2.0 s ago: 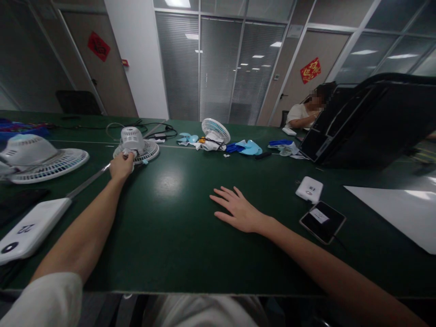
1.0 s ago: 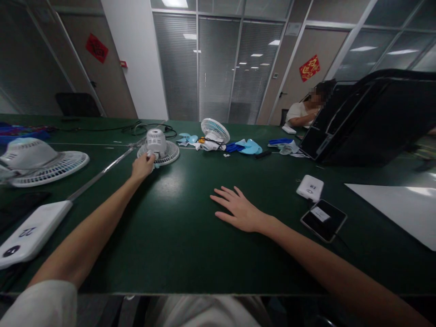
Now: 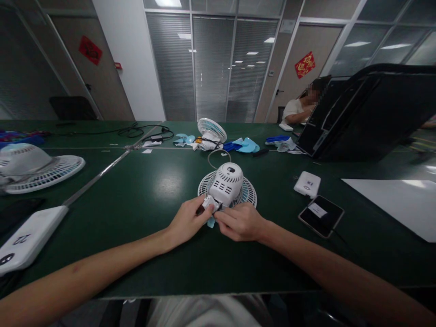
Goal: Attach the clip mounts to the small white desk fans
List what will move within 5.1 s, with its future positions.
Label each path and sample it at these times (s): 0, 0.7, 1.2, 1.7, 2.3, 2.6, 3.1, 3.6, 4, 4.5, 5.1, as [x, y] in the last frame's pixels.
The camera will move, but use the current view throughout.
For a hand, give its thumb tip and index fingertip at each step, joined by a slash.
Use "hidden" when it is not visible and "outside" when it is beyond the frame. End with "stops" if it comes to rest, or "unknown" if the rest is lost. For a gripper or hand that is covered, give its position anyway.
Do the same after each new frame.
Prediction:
white plastic clip mount: [208, 204] [205, 216] [197, 223] [198, 207] [202, 201] stops
light blue knob screw: [211, 223] [211, 223] [213, 223] [215, 221] [213, 222] [215, 220] [220, 210] [218, 206] [214, 203] stops
left hand: [214, 207]/[211, 214] [210, 208]/[208, 212] [202, 231]/[199, 222] [205, 211]/[200, 210] [207, 208]/[200, 207] [209, 204]/[207, 201] [207, 205]/[205, 197] [205, 204]/[205, 201] [205, 205]/[205, 201] [205, 204]/[205, 198] [207, 208]/[208, 200]
right hand: [222, 222]/[216, 218] [212, 233]/[213, 218] [214, 229]/[213, 219] [216, 229]/[214, 216] [215, 230]/[212, 216] [217, 227]/[214, 215] [222, 217]/[219, 206] [223, 212]/[218, 204] [221, 211]/[212, 203] stops

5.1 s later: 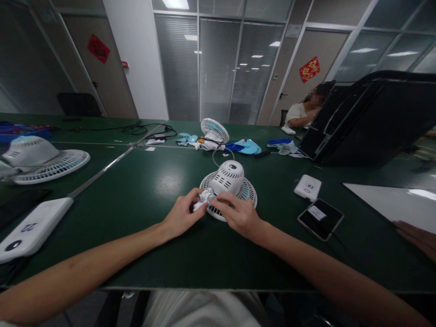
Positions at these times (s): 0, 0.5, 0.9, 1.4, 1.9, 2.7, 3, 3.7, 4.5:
white plastic clip mount: [203, 200] [206, 204] stops
left hand: [208, 205]/[208, 197] [202, 198]/[208, 201] [206, 200]/[206, 202] [207, 201]/[206, 202] [206, 200]/[205, 202] [206, 201]/[206, 203] [207, 202]/[206, 203] [207, 202]/[206, 203] [215, 221]/[207, 205]
right hand: [222, 207]/[212, 199] [223, 207]/[214, 201] [223, 208]/[217, 202] [224, 210]/[216, 201] [223, 209]/[217, 199] [227, 208]/[217, 200] [225, 208]/[217, 200] [222, 210]/[221, 207] [221, 207]/[220, 205]

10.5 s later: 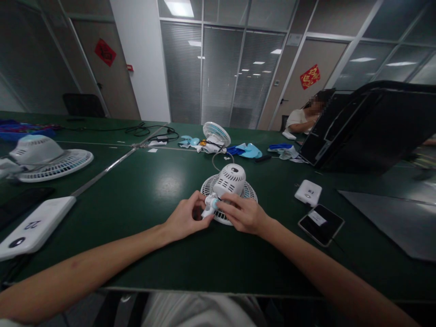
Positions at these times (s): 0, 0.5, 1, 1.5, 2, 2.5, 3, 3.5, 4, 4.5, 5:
small white desk fan: [230, 187] [230, 187] [230, 187] [230, 187] [231, 187] [230, 187] [231, 187] [230, 188] [231, 187] [180, 159] [135, 145]
white plastic clip mount: [210, 206] [210, 206] [210, 206] [210, 206] [210, 206] [210, 206] [210, 205] [210, 206] [202, 195] [159, 163] [125, 154]
light blue knob screw: [215, 203] [215, 203] [216, 204] [216, 203] [216, 203] [215, 203] [215, 202] [215, 202] [204, 193] [160, 160] [125, 152]
left hand: [214, 217]/[210, 206] [213, 217]/[209, 206] [213, 217]/[209, 206] [213, 217]/[209, 206] [213, 217]/[208, 206] [213, 217]/[208, 206] [213, 217]/[209, 206] [213, 217]/[209, 206] [209, 198]/[210, 186] [165, 163]/[162, 155] [131, 154]/[122, 150]
right hand: [226, 212]/[218, 204] [227, 212]/[219, 204] [225, 212]/[220, 205] [225, 212]/[220, 205] [224, 212]/[221, 205] [225, 211]/[219, 204] [222, 209]/[222, 206] [225, 210]/[221, 203] [221, 220]/[217, 216] [223, 223]/[221, 221] [220, 224]/[220, 222]

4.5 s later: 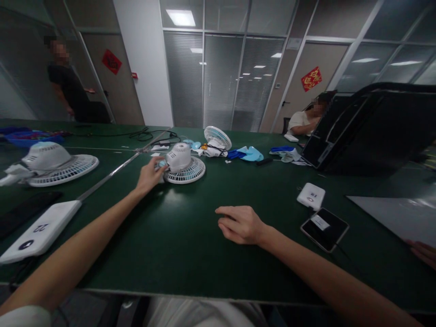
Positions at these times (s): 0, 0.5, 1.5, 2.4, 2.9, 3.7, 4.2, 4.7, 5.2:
small white desk fan: [182, 163] [139, 151] [140, 150] [146, 152] [191, 162] [232, 186] stops
white plastic clip mount: [161, 168] [128, 159] hidden [139, 161] [177, 169] [205, 215] [210, 213] [209, 203] [212, 199]
light blue knob screw: [162, 164] [128, 157] hidden hidden [199, 181] [215, 217] [227, 211] [230, 203] [229, 204]
left hand: [167, 167]/[164, 160] [134, 159]/[126, 156] [143, 159]/[137, 153] [143, 158]/[142, 159] [182, 170]/[181, 173] [213, 204]/[212, 203] [208, 214]/[213, 205] [207, 207]/[210, 193] [215, 205]/[212, 194]
right hand: [223, 227]/[222, 225] [221, 228]/[220, 227] [220, 228]/[220, 227] [219, 230]/[220, 228] [218, 222]/[216, 218] [217, 224]/[214, 216] [232, 216]/[226, 209] [234, 206]/[229, 199] [233, 206]/[227, 199]

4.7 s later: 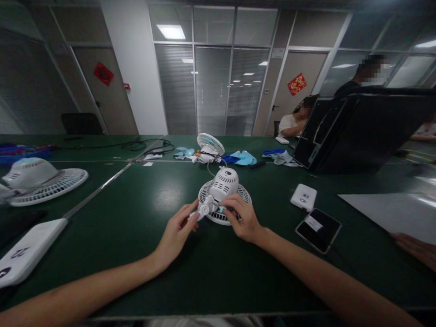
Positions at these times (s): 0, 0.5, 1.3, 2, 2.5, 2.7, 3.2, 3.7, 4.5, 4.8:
light blue knob screw: [222, 210] [221, 211] [213, 204] [213, 205] [212, 205] [211, 205] [212, 205] [212, 205] [213, 207] [210, 209]
right hand: [226, 213]/[221, 206] [226, 213]/[219, 207] [221, 208]/[211, 200] [222, 211]/[211, 204] [219, 210]/[214, 206] [217, 207]/[218, 207] [219, 210]/[218, 207] [221, 210]/[216, 205] [221, 211]/[217, 203] [223, 213]/[214, 204]

